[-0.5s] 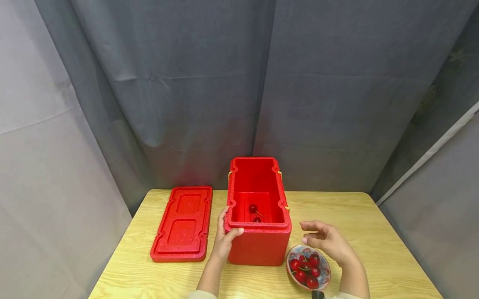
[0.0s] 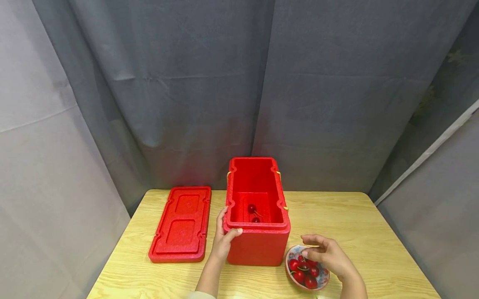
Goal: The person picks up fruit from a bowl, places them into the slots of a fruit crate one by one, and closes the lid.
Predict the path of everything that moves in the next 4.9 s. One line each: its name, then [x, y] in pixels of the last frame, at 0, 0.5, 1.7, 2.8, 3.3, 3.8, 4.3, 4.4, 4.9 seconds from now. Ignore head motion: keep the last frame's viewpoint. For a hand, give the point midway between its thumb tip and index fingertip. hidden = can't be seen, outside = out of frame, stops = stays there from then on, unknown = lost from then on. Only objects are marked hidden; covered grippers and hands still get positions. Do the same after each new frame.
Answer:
bright red cherry: [293, 265] [293, 265] [295, 265] [296, 265] [296, 258] [297, 251] [296, 245] [296, 244] [297, 234]
right hand: [307, 242] [308, 251] [300, 259] [299, 260] [301, 255] [303, 248] [302, 242] [302, 240] [302, 229]

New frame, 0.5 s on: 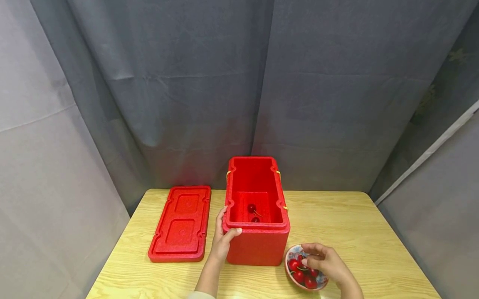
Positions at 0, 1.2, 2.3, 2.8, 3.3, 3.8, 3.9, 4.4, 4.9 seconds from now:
bright red cherry: [293, 265] [294, 265] [295, 265] [296, 258] [297, 251] [296, 245] [295, 244] [296, 234] [295, 217]
right hand: [307, 251] [300, 259] [299, 260] [300, 255] [302, 248] [302, 241] [301, 240] [302, 229] [302, 213]

